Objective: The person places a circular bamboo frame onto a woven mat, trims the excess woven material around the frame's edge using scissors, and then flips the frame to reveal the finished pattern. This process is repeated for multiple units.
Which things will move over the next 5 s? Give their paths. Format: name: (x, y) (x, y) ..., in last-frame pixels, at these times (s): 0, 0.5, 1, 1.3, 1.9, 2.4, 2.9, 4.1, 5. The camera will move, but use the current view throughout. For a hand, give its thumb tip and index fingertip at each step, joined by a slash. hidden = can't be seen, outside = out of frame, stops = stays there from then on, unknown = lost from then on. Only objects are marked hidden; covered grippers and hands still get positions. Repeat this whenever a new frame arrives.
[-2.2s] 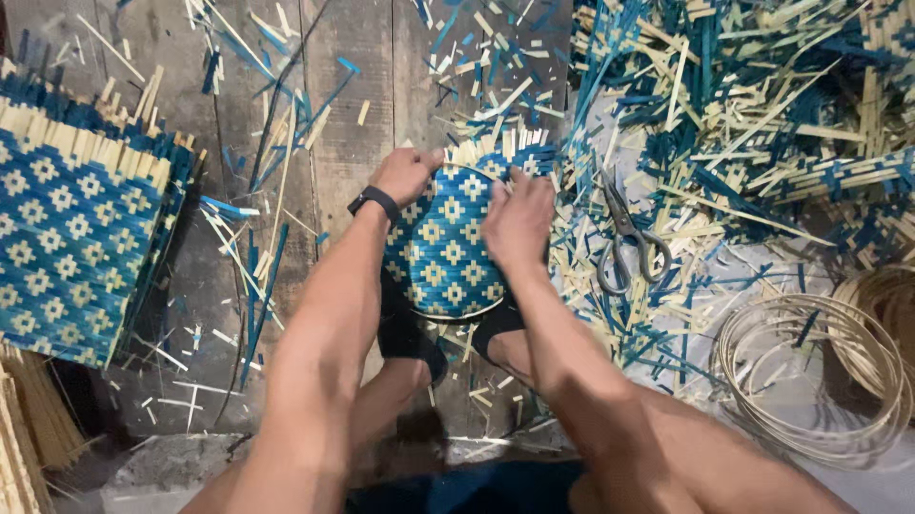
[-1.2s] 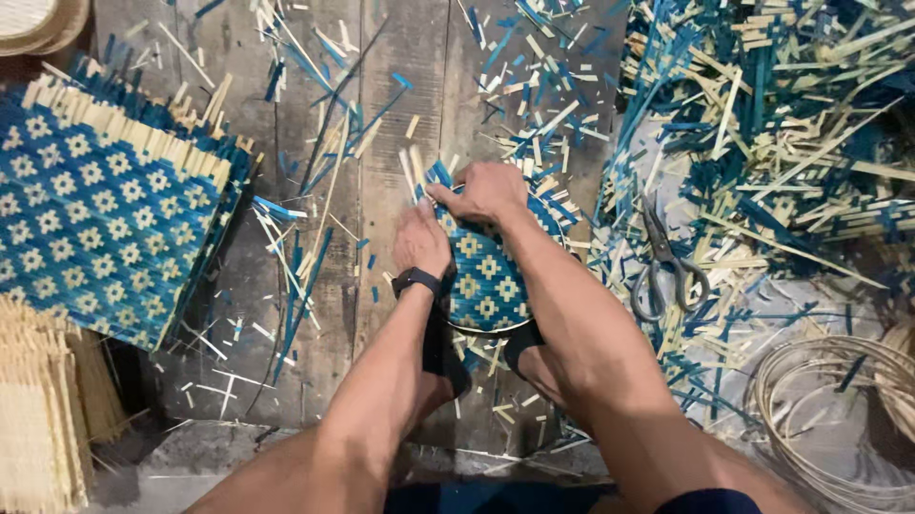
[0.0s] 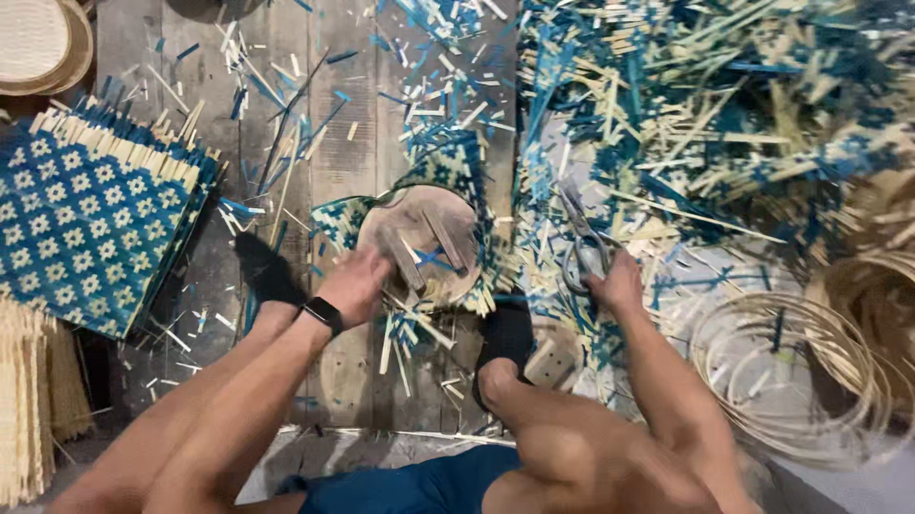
large metal scissors: (583, 237) (583, 280) (560, 267) (531, 260) (532, 250) (519, 237) (527, 230) (528, 245) (538, 234)
round wooden mold block: (420, 246) (427, 228) (433, 245) (440, 241) (444, 249) (449, 250) (450, 254) (444, 249) (441, 254)
blue and cream woven mat: (420, 236) (430, 225) (436, 245) (441, 249) (444, 258) (449, 261) (447, 263) (436, 255) (428, 253)
bamboo hoop frame: (420, 246) (427, 228) (433, 245) (440, 241) (444, 249) (449, 250) (450, 254) (444, 249) (441, 254)
left hand: (386, 290)/(385, 260) (464, 242)/(404, 195) (462, 284)/(449, 210) (478, 266)/(456, 214) (469, 287)/(475, 232) (460, 294)/(482, 241) (457, 298)/(484, 244) (472, 268)/(471, 228) (455, 297)/(483, 258)
right hand: (587, 276)/(612, 256) (564, 293)/(586, 303) (546, 281)/(562, 268) (530, 267)/(550, 264) (538, 256)/(559, 243) (534, 253)/(556, 239) (537, 240)/(555, 225) (541, 251)/(557, 246) (545, 235)/(558, 225)

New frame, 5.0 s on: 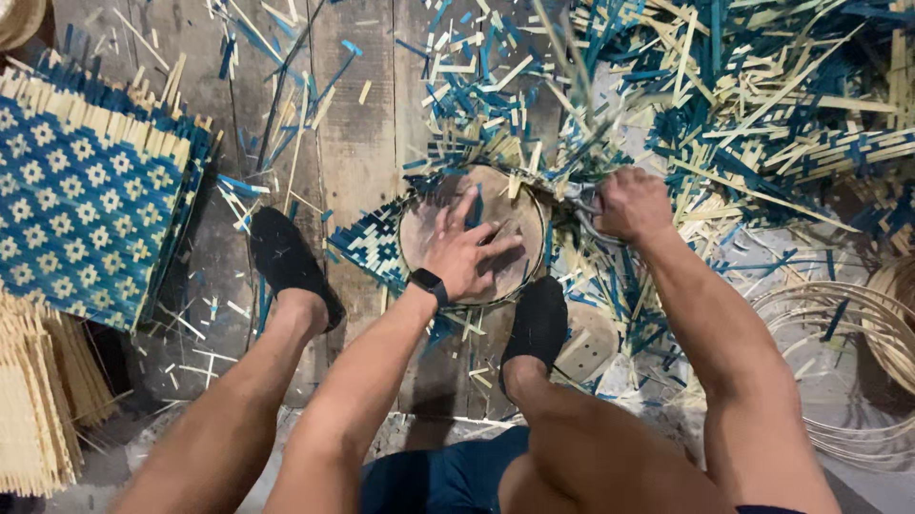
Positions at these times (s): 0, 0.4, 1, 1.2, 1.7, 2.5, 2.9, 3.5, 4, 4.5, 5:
large metal scissors: (579, 197) (582, 202) (578, 211) (548, 189) (568, 202) (553, 191) (553, 187) (533, 191) (738, 251) (664, 205) (648, 197)
blue and cream woven mat: (455, 233) (456, 229) (466, 222) (470, 222) (476, 227) (475, 232) (476, 234) hidden hidden hidden hidden
left hand: (487, 281)/(520, 239) (500, 262)/(492, 208) (514, 266)/(488, 196) (510, 273)/(493, 201) (505, 281)/(490, 204) (511, 273)/(487, 199) (497, 288)/(504, 211) (475, 300)/(510, 247) (483, 289)/(517, 246) (492, 283)/(514, 243) (498, 184)/(489, 175)
right hand: (591, 204)/(606, 191) (593, 207)/(598, 195) (588, 204)/(601, 203) (570, 201)/(588, 193) (575, 209)/(592, 189) (566, 201)/(585, 182) (573, 200)/(578, 179) (573, 192)/(575, 183) (718, 258)/(740, 266) (672, 218)/(686, 220) (614, 237)/(634, 223)

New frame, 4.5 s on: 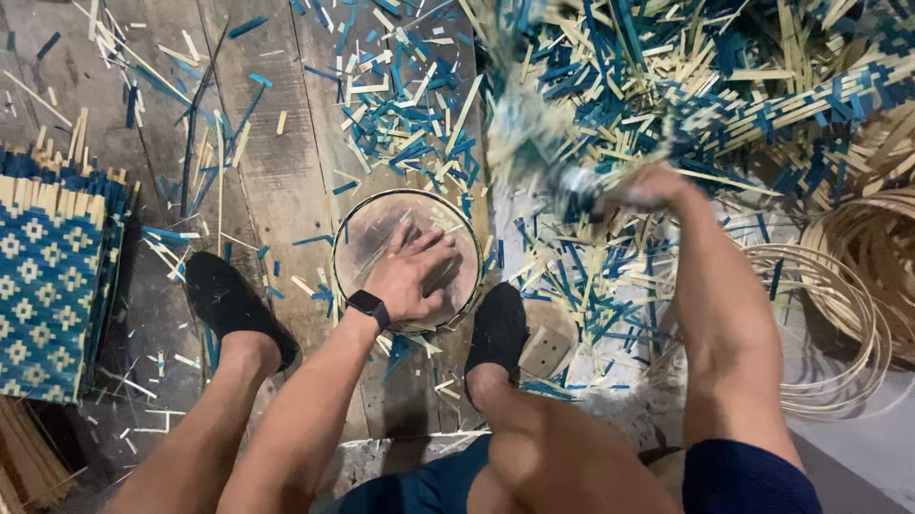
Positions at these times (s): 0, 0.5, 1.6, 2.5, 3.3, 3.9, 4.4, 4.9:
large metal scissors: (600, 190) (580, 186) (576, 178) stops
round wooden mold block: (407, 260) (407, 260) (428, 263) (416, 239) (477, 281) (460, 290) (323, 261) (323, 261)
blue and cream woven mat: hidden hidden hidden hidden (346, 235) outside stops
bamboo hoop frame: (407, 260) (422, 260) (435, 261) (423, 235) (344, 235) outside stops
blue and cream woven mat: (46, 288) (46, 288) (46, 288) (46, 288) (46, 288) (46, 288) (46, 288) outside
left hand: (438, 293)/(453, 250) (432, 193)/(423, 186) (369, 245)/(363, 245) (405, 292)/(388, 286) (286, 269)/(309, 264) (348, 171)/(366, 176) (255, 225)/(228, 200) (87, 295)/(46, 281)
right hand: (609, 201)/(624, 201) (556, 229)/(573, 211) (503, 253)/(507, 247) (493, 235)/(512, 217) (537, 228)/(502, 214) (527, 226)/(484, 221) (470, 246)/(463, 246) (483, 263)/(477, 265)

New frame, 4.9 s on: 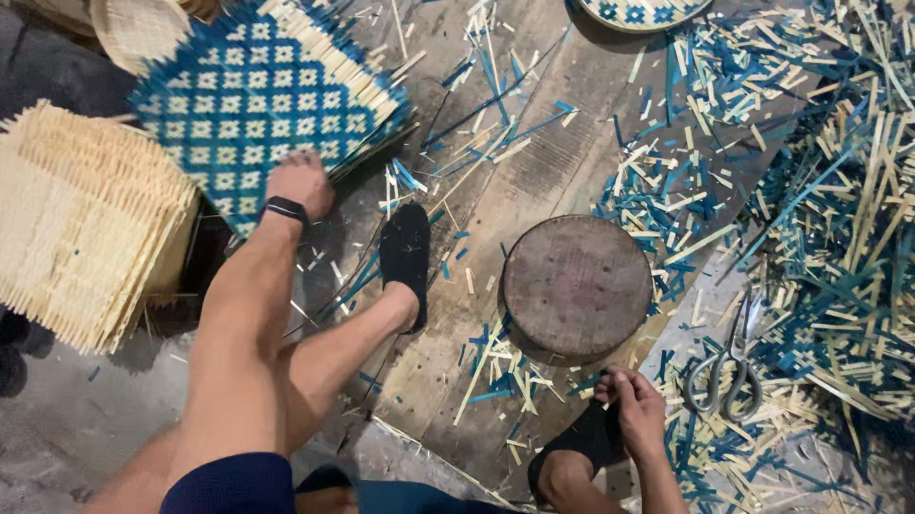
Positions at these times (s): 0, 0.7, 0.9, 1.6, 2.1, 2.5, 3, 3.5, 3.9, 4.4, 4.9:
blue and cream woven mat: (272, 111) (334, 123) (335, 121) (562, 204) (573, 268) (600, 263) (584, 246) (600, 259) stops
bamboo hoop frame: hidden hidden hidden hidden hidden hidden outside outside outside (849, 412) (677, 501)
bundle of thin bamboo rings: outside outside outside outside outside outside outside (833, 508) stops
left hand: (324, 180)/(310, 152) (365, 228)/(334, 180) (362, 231)/(342, 196) (514, 336)/(539, 311) (508, 260)/(501, 243) (527, 246)/(511, 230) (506, 224)/(476, 174) (489, 198)/(459, 146) (533, 206)/(508, 155) (792, 307)/(761, 338) (697, 278)/(646, 360)
right hand: (621, 375)/(610, 372) (619, 368)/(607, 366) (622, 369)/(609, 366) (691, 345)/(664, 333) (639, 327)/(639, 316) (719, 372)/(748, 370) outside (816, 511)/(808, 506) outside (820, 482)/(905, 452) (673, 390)/(672, 381)

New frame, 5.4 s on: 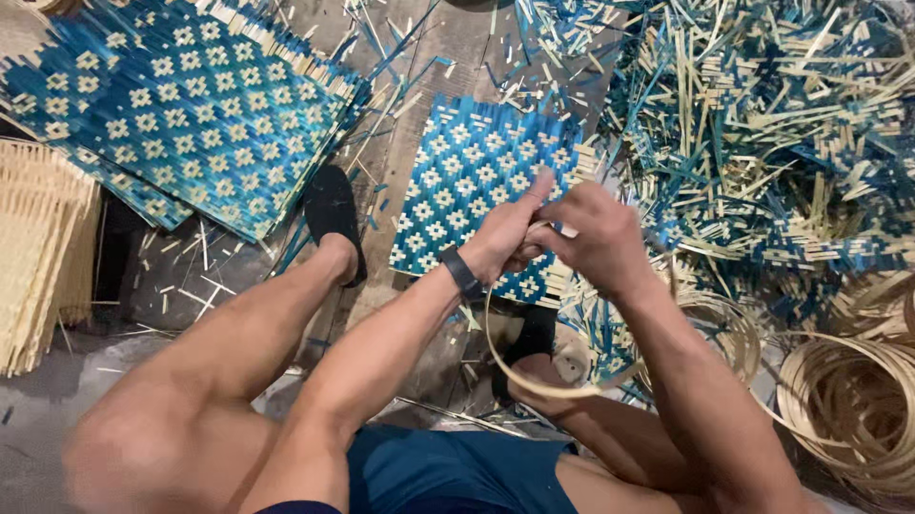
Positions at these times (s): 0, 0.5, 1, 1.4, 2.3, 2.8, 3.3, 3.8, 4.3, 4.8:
blue and cream woven mat: (486, 197) (486, 197) (486, 197) (486, 197) (486, 197) (486, 197) (531, 175) (516, 208) (502, 216) (494, 209)
bamboo hoop frame: (579, 307) (513, 234) (498, 203) (479, 225) (485, 231) (502, 204) (519, 198) (515, 210) (506, 217) (496, 213)
left hand: (539, 178)/(521, 232) (451, 150)/(455, 178) (416, 153)/(426, 169) (417, 213)/(409, 207) (425, 214)/(412, 207) (457, 172)/(444, 156) (534, 128)/(536, 123) (522, 137)/(511, 143) (516, 143)/(495, 152) (476, 137)/(458, 153)
right hand: (543, 224)/(554, 204) (613, 197)/(594, 221) (570, 214)/(574, 210) (540, 233)/(548, 220) (550, 236)/(555, 232) (554, 213)/(577, 189) (490, 243)/(497, 206) (552, 152)/(548, 154) (576, 163)/(569, 182) (570, 166)/(563, 182)

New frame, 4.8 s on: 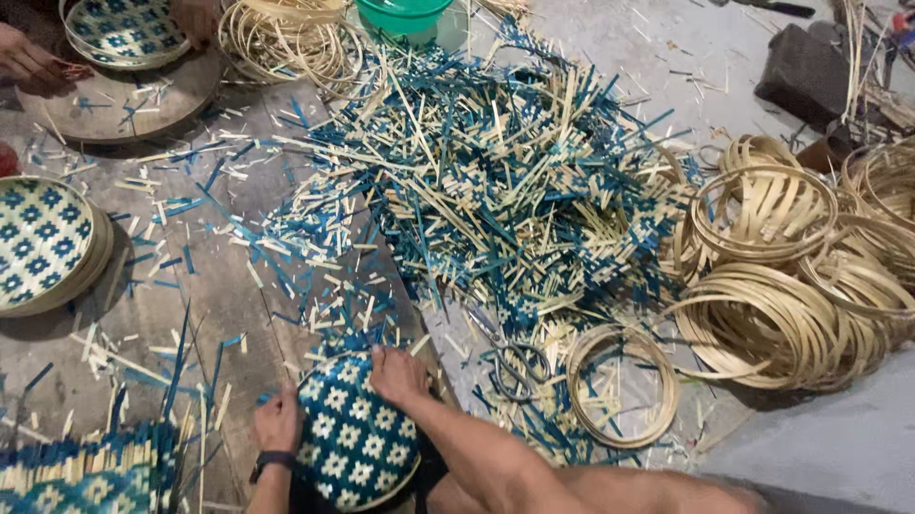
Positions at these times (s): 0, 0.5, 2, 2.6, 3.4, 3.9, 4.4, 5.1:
large metal scissors: (508, 357) (508, 357) (454, 453) (413, 424) (394, 417) (409, 419) hidden hidden
blue and cream woven mat: (352, 425) (324, 358) (359, 464) (357, 477) (354, 480) (353, 484) stops
bamboo hoop frame: (353, 431) (330, 363) (358, 477) stops
left hand: (291, 383)/(291, 400) (318, 408)/(280, 396) (392, 468)/(328, 447) (394, 483)/(338, 440) outside/(366, 439) (395, 496)/(364, 445) (394, 501)/(361, 448) (396, 483)/(349, 446)
right hand: (377, 353)/(387, 362) (531, 305)/(541, 304) (455, 467)/(475, 455) (444, 429)/(449, 404) (426, 414)/(426, 387) (424, 414)/(429, 396) (435, 417)/(438, 401) (433, 417)/(431, 400)

